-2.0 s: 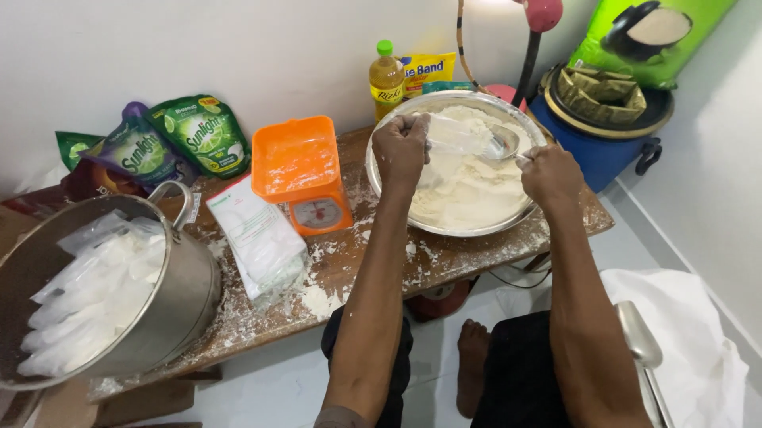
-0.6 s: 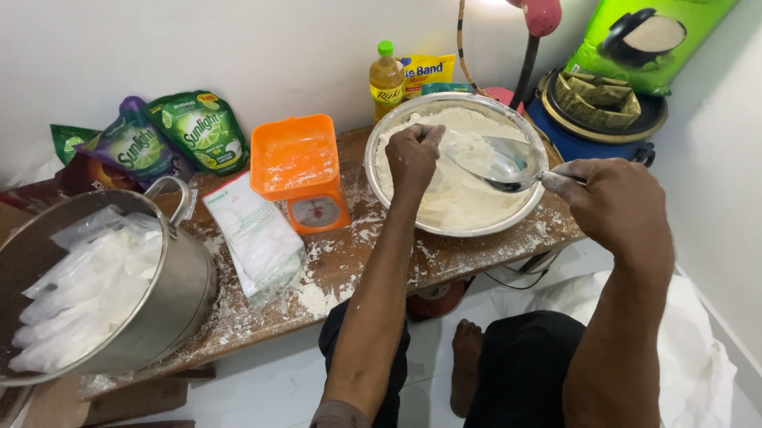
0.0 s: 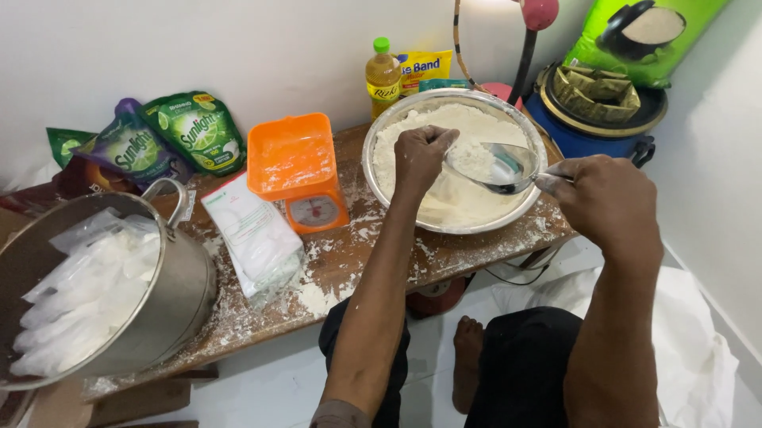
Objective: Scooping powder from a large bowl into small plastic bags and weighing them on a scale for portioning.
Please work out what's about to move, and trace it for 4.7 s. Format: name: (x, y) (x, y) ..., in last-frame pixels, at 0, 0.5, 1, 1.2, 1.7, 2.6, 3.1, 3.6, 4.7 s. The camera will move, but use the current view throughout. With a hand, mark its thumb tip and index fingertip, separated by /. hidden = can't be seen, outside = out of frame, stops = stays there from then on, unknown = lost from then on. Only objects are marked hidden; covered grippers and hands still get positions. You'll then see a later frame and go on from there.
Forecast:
metal scoop: (506, 169) (499, 159) (525, 160) (534, 160) (558, 161) (475, 194) (462, 192) stops
small clear plastic bag: (455, 160) (475, 163) (477, 171) (481, 171) (460, 143) (456, 150) (460, 151) (462, 159) (466, 162)
left hand: (457, 132)/(455, 139) (476, 138)/(472, 154) (475, 150)/(468, 166) (478, 143)/(478, 163) (447, 112)/(450, 129) (440, 112)/(441, 122) (448, 115)/(448, 124) (451, 121)/(451, 128) (452, 130)/(454, 138)
right hand: (547, 182)/(549, 178) (551, 142)/(548, 162) (488, 126)/(489, 140) (500, 128)/(511, 148) (606, 173)/(621, 168) (508, 206)/(511, 204) (506, 171)/(512, 176) (481, 141)/(476, 151) (489, 134)/(484, 144)

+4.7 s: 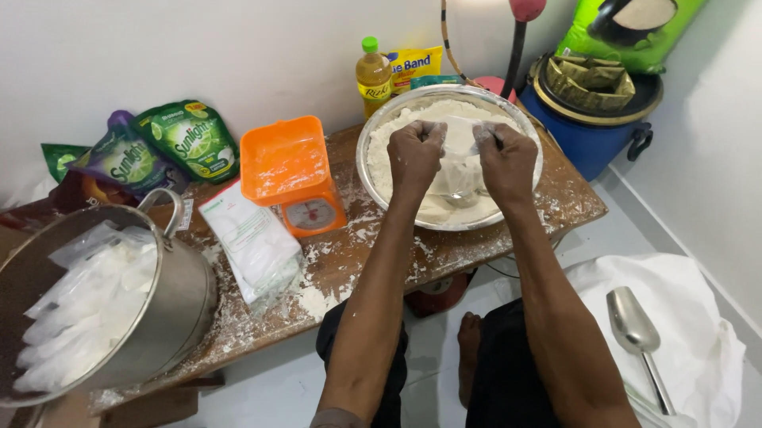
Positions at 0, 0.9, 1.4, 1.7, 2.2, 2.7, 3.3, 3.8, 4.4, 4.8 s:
small clear plastic bag: (460, 158) (448, 147) (371, 110) (302, 92) (275, 120) (278, 131) stops
left hand: (444, 127)/(446, 135) (427, 109)/(430, 120) (331, 67)/(339, 74) (238, 55)/(252, 58) (222, 85)/(233, 88) (233, 99)/(240, 126) (214, 99)/(239, 117) (184, 109)/(228, 118) (188, 127)/(198, 123) (200, 131)/(212, 129)
right hand: (481, 128)/(477, 138) (478, 116)/(474, 133) (384, 60)/(403, 106) (293, 33)/(314, 70) (268, 74)/(280, 97) (267, 94)/(294, 118) (268, 90)/(298, 123) (304, 102)/(321, 131) (357, 98)/(346, 111) (353, 104)/(345, 116)

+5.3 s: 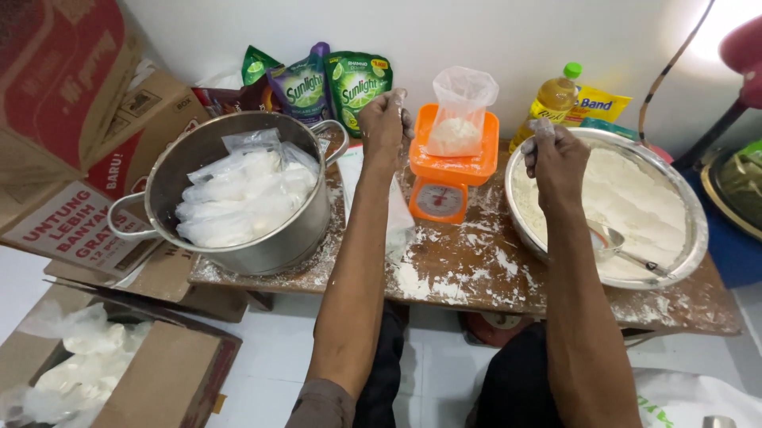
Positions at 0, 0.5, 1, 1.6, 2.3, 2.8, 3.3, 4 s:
small clear plastic bag: (458, 114) (460, 112) (465, 111) (526, 110) (609, 170) (611, 188) (608, 195) (606, 195)
left hand: (400, 90)/(407, 97) (442, 71)/(434, 82) (448, 82)/(450, 84) (515, 64)/(513, 79) (613, 126)/(611, 137) (628, 144)/(619, 158) (618, 156)/(612, 172) (613, 149)/(610, 166)
right hand: (547, 118)/(531, 135) (515, 69)/(498, 97) (487, 85)/(479, 99) (556, 65)/(552, 100) (663, 146)/(645, 153) (654, 172)/(640, 187) (647, 188)/(635, 202) (626, 234)/(636, 230)

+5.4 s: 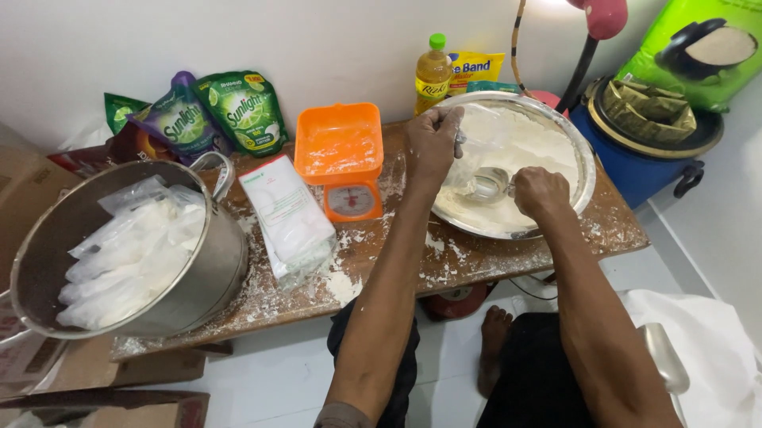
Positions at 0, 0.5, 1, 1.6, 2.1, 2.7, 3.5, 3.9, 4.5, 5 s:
metal scoop: (489, 184) (539, 166) (596, 137) (575, 150) (557, 147) (545, 166) (533, 184) (501, 193) stops
small clear plastic bag: (476, 145) (474, 142) (486, 144) (491, 151) (508, 156) (513, 170) (493, 150) (494, 160) (501, 162) (501, 163)
left hand: (459, 110)/(463, 120) (457, 106)/(460, 127) (467, 115)/(468, 140) (479, 120)/(480, 145) (502, 129)/(503, 144) (510, 137)/(515, 153) (479, 116)/(481, 125) (483, 117)/(485, 124) (487, 119)/(490, 125) (489, 126)/(490, 133)
right hand: (522, 189)/(518, 194) (566, 178)/(563, 182) (645, 153)/(656, 145) (627, 156)/(633, 150) (624, 137)/(633, 159) (547, 119)/(552, 127) (572, 181)/(565, 189) (527, 206)/(523, 209) (544, 128)/(530, 150) (529, 138)/(525, 138)

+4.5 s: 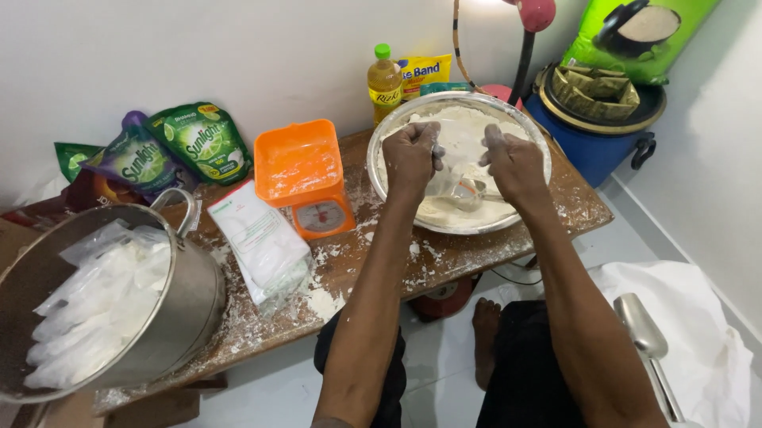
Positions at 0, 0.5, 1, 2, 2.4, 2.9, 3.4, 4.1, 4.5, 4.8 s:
small clear plastic bag: (456, 164) (456, 165) (456, 165) (368, 131) (288, 123) (289, 148) (284, 151) stops
left hand: (435, 124)/(439, 130) (438, 131)/(441, 137) (438, 132)/(440, 137) (330, 86)/(339, 95) (236, 85)/(249, 90) (245, 125)/(257, 133) (234, 117)/(253, 136) (191, 129)/(232, 141) (215, 126)/(245, 142) (238, 117)/(255, 134)
right hand: (490, 126)/(483, 148) (478, 137)/(475, 138) (479, 133)/(477, 137) (387, 85)/(391, 94) (302, 74)/(307, 81) (304, 116)/(308, 119) (286, 111)/(307, 140) (318, 109)/(320, 126) (312, 115)/(320, 129) (287, 109)/(308, 140)

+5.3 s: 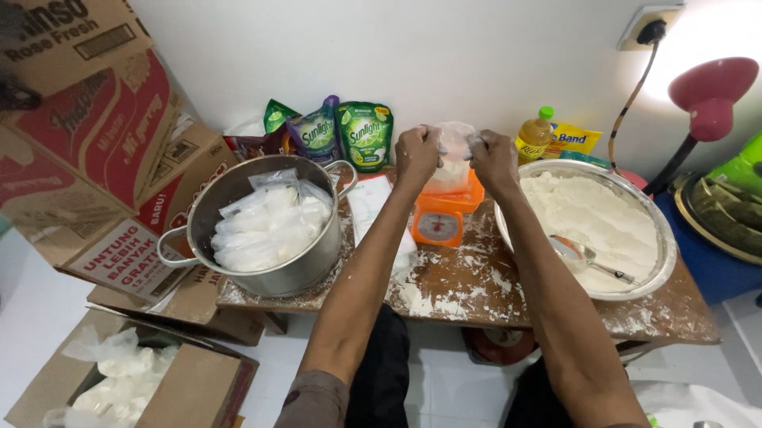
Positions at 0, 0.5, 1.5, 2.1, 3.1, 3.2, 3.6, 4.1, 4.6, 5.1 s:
metal scoop: (574, 254) (574, 254) (574, 254) (584, 232) (576, 220) (581, 218) (611, 217) (608, 231) (582, 240) (623, 231)
small clear plastic bag: (452, 158) (509, 145) (588, 197) (563, 190) (562, 194) (563, 193) (564, 196) (569, 198) (568, 198) (576, 199)
left hand: (437, 132)/(440, 138) (498, 108)/(503, 119) (583, 163)/(581, 173) (558, 158)/(555, 166) (558, 163)/(557, 171) (557, 162)/(556, 170) (560, 164)/(557, 173) (564, 165)/(564, 175) (565, 165)/(564, 173) (573, 165)/(570, 175)
right hand: (472, 140)/(467, 148) (543, 120)/(530, 124) (610, 243)/(615, 242) (593, 250)/(592, 258) (585, 240)/(575, 250) (591, 239)/(580, 249) (621, 243)/(612, 249) (624, 242)/(617, 249) (599, 251)/(594, 255) (637, 251)/(633, 252)

